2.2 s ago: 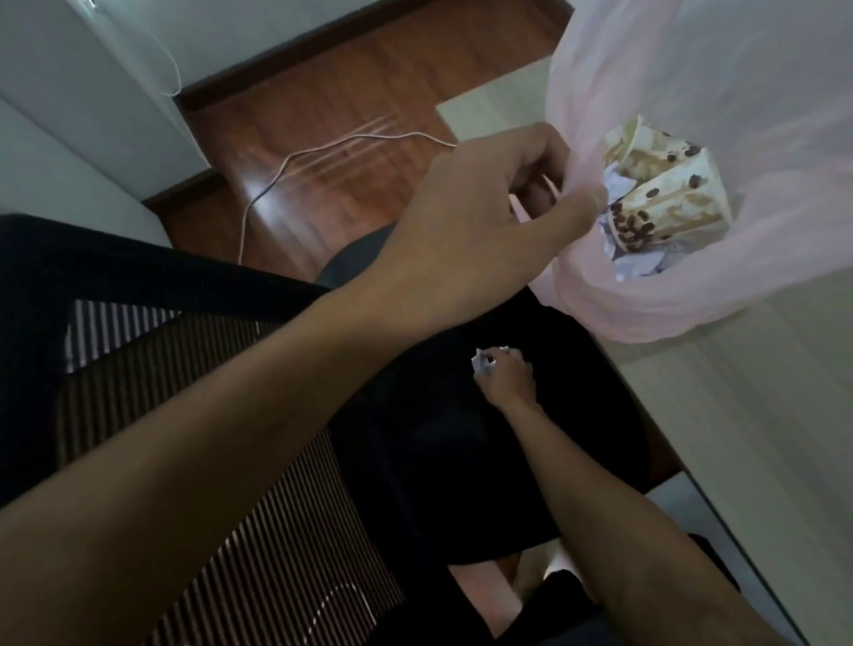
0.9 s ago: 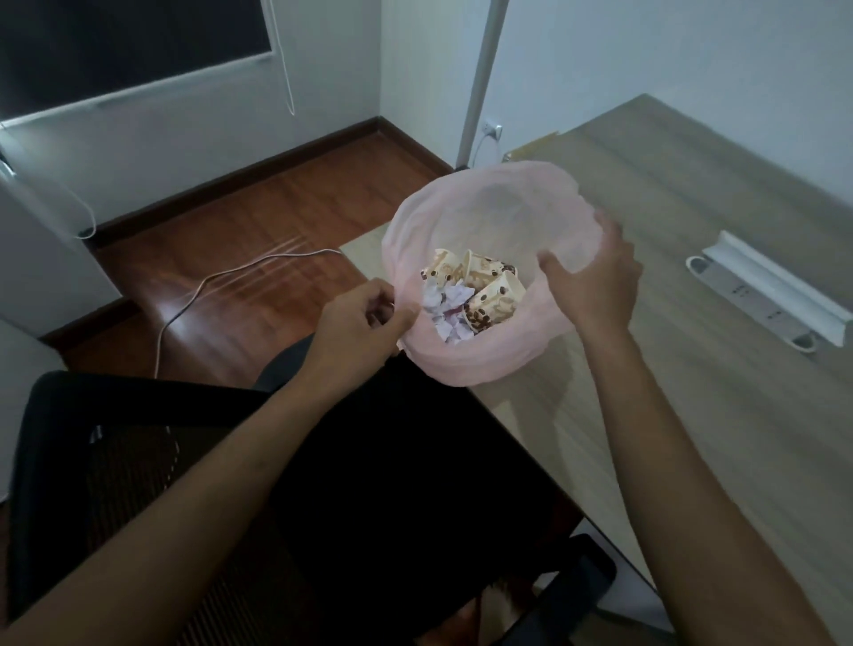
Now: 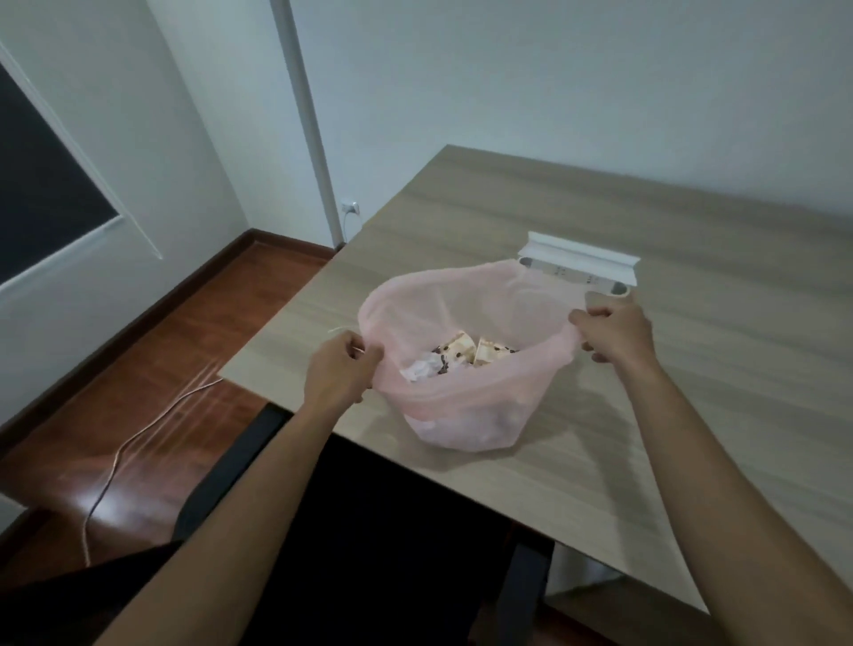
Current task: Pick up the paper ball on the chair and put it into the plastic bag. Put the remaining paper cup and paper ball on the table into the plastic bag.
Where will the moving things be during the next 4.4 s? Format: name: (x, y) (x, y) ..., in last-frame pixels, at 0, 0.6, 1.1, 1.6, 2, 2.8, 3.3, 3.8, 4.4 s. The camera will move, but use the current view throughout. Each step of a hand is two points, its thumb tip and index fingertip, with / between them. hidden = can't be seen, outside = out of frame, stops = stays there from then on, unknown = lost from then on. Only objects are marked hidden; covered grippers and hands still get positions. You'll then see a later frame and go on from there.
pink plastic bag: (469, 357) (481, 363) (481, 363) (481, 363) (481, 363) (481, 363) (481, 363) (477, 365) (587, 384)
black mesh office chair: (333, 573) (333, 573) outside outside (339, 640) (404, 537) (424, 536) (424, 536) hidden
left hand: (379, 344)/(371, 356) (323, 428)/(283, 431) outside outside (229, 626)/outside (368, 470)/(315, 503) (379, 396)/(349, 395) (430, 321)/(390, 289) (573, 299)/(574, 296)
right hand: (572, 314)/(578, 320) (481, 355)/(502, 329) outside outside outside (418, 608)/(501, 574) (533, 426)/(545, 448) (589, 355)/(589, 364) (806, 383)/(809, 398)

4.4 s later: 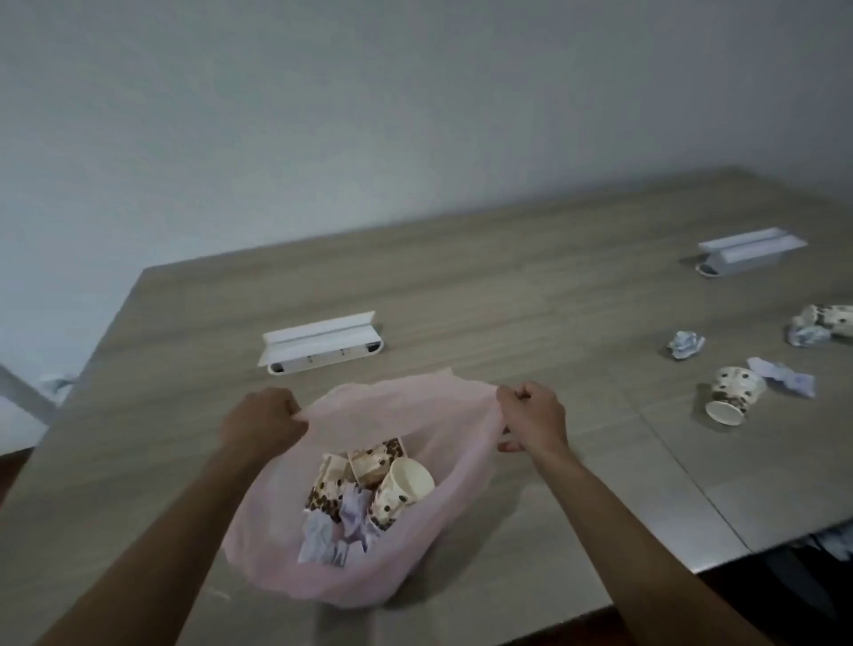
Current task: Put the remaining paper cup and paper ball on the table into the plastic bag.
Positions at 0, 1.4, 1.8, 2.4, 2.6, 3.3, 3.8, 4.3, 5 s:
pink plastic bag: (367, 486) (669, 380) (679, 378) (689, 383) (675, 386) (677, 382) (658, 380) (656, 368) (652, 358)
paper cup with coffee bean print: (734, 396) (793, 389) outside (755, 346) stops
elongated crumpled white paper: (782, 377) (782, 377) (782, 377) (782, 377) (783, 375) (749, 384) (652, 338) (772, 411) (772, 411)
crumpled white paper ball: (685, 345) hidden hidden hidden hidden hidden hidden hidden (711, 347)
left hand: (299, 423)/(298, 420) (644, 285)/(640, 291) (665, 282)/(666, 289) (676, 279)/(678, 287) (658, 283)/(659, 293) (647, 278)/(649, 288) (620, 283)/(621, 290) (605, 283)/(608, 292) (619, 294)/(599, 306)
right hand: (504, 394)/(510, 409) (755, 392)/(754, 417) outside (849, 306)/(845, 313) (800, 373)/(803, 365) (774, 385)/(789, 391) (727, 331)/(729, 319) (788, 336)/(790, 317) (723, 354)/(718, 338)

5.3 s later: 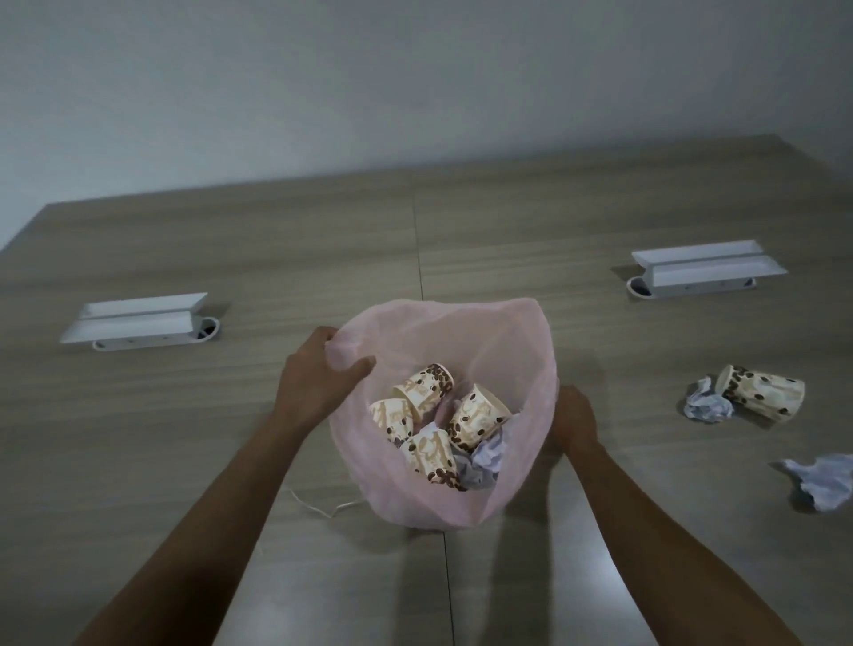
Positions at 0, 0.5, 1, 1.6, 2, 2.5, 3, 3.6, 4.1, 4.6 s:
pink plastic bag: (444, 410) (453, 416) (448, 410) (566, 426) (627, 450) (644, 464) (644, 460) (624, 439) stops
crumpled white paper ball: (580, 394) (610, 395) (585, 402) (556, 411) (556, 411) (556, 411) (556, 411) hidden hidden hidden
crumpled white paper ball: (824, 480) (824, 480) (824, 480) (824, 480) (824, 480) (807, 468) (794, 462) (588, 418) stops
left hand: (373, 358)/(343, 338) (392, 349)/(380, 341) (399, 338)/(390, 329) (518, 337)/(514, 326) (591, 356)/(582, 346) (615, 368)/(612, 361) (612, 365)/(612, 356) (580, 338)/(578, 331) (566, 327)/(564, 321) (565, 330)/(567, 326)
right hand: (537, 402)/(544, 398) (606, 392)/(619, 395) (531, 385)/(575, 350) (717, 461)/(728, 454) (845, 482)/(812, 475) (790, 483)/(801, 461) (796, 471)/(805, 461) (634, 409)/(646, 374) unknown

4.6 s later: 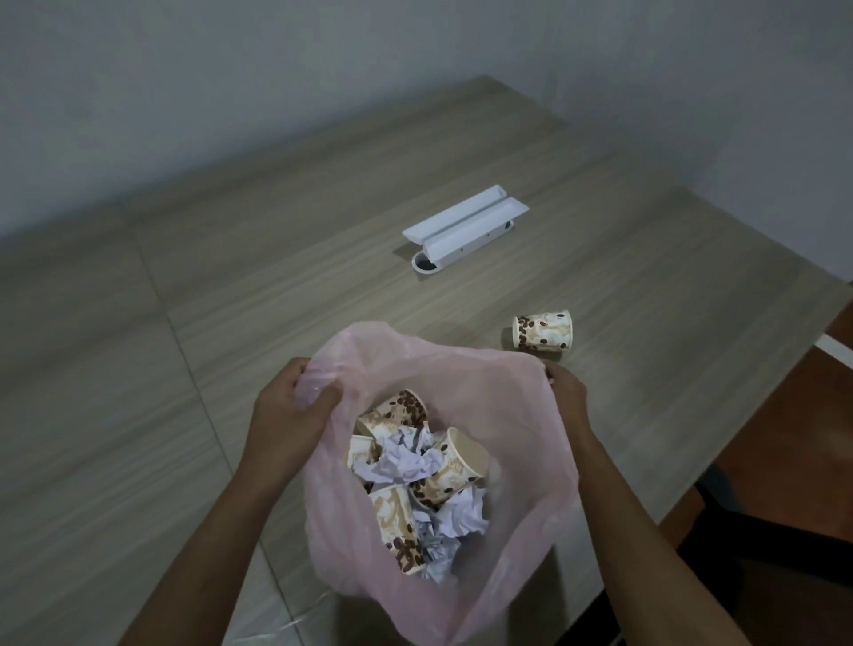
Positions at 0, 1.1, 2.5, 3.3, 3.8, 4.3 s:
pink plastic bag: (433, 477) (437, 468) (421, 470) (447, 396) (450, 428) (436, 405)
paper cup with coffee bean print: (542, 332) (538, 333) (524, 560) (524, 560) (524, 560) hidden
left hand: (334, 384)/(335, 377) (362, 379)/(360, 374) (324, 403)/(326, 406) (290, 378)/(303, 386) (362, 397)/(317, 362) (611, 482)/(575, 395)
right hand: (530, 378)/(524, 372) (530, 340)/(540, 318) (495, 450)/(540, 397) (633, 382)/(618, 383) (632, 426)/(633, 409) outside

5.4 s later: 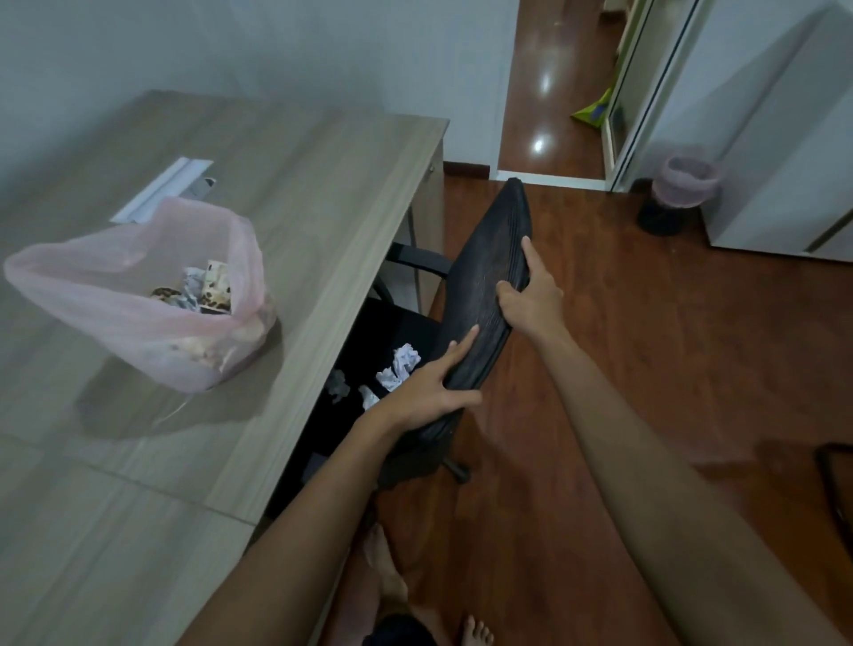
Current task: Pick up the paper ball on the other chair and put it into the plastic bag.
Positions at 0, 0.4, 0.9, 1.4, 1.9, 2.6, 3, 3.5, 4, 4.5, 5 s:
pink plastic bag: (167, 296) (167, 296) (167, 296) (167, 296) (167, 296) (200, 294) (223, 317) (225, 316) (231, 316) (244, 314) (289, 318)
black mesh office chair: (433, 353) (463, 370) (526, 376) (519, 378) stops
left hand: (486, 403)/(485, 325) (570, 435)/(563, 349) (706, 462)/(662, 370) (595, 383)/(559, 345) (233, 243)/(215, 220) (59, 221)/(63, 220) (17, 253)/(27, 260) (144, 220)/(146, 221) (171, 234)/(141, 207) (120, 243)/(127, 249) (184, 245)/(188, 247)
right hand: (507, 282)/(531, 238) (581, 300)/(608, 256) (677, 322)/(706, 273) (627, 303)/(650, 261) (281, 253)/(312, 260) (259, 268)/(265, 273) (290, 247)/(296, 254) (230, 321)/(229, 329) (221, 283)/(230, 290) (299, 272)/(314, 285) (394, 286)/(399, 288)

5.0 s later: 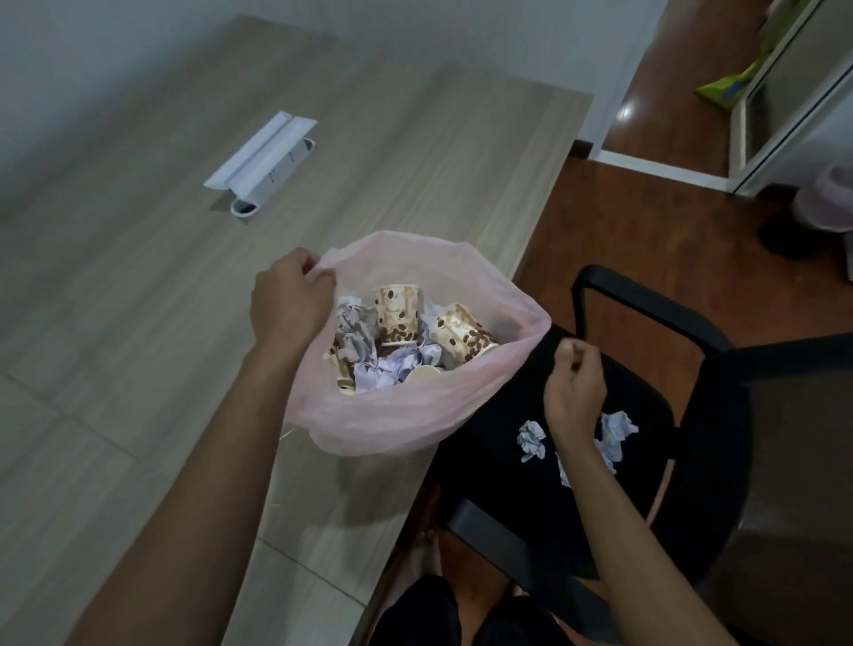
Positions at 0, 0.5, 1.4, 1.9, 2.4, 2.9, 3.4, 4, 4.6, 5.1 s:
pink plastic bag: (407, 344) (420, 349) (410, 355) (428, 353) (433, 353) (438, 355) (442, 351) (443, 350) (448, 357) (448, 356)
crumpled white paper ball: (532, 441) (530, 432) (601, 345) (451, 352) stops
crumpled white paper ball: (564, 473) (564, 473) (564, 473) (565, 466) (567, 460) (587, 495) (602, 357) (442, 337) stops
crumpled white paper ball: (606, 456) (606, 456) (606, 456) (606, 456) (606, 456) (606, 456) hidden hidden (587, 443) (548, 462)
left hand: (323, 268)/(324, 267) (341, 267)/(342, 275) (314, 275)/(321, 274) (364, 273)/(370, 269) (408, 284)/(409, 284) (428, 301)/(431, 304) (407, 278)/(410, 278) (419, 265)/(420, 262) (450, 288)/(453, 285) (448, 294)/(450, 294)
right hand: (563, 345)/(561, 343) (507, 447)/(522, 423) (575, 348)/(608, 347) (468, 329)/(474, 316) (548, 454)/(564, 447) (553, 494)/(559, 481) (590, 349)/(619, 341) (548, 324)/(541, 317) (577, 442)/(594, 432) (548, 460)/(555, 461)

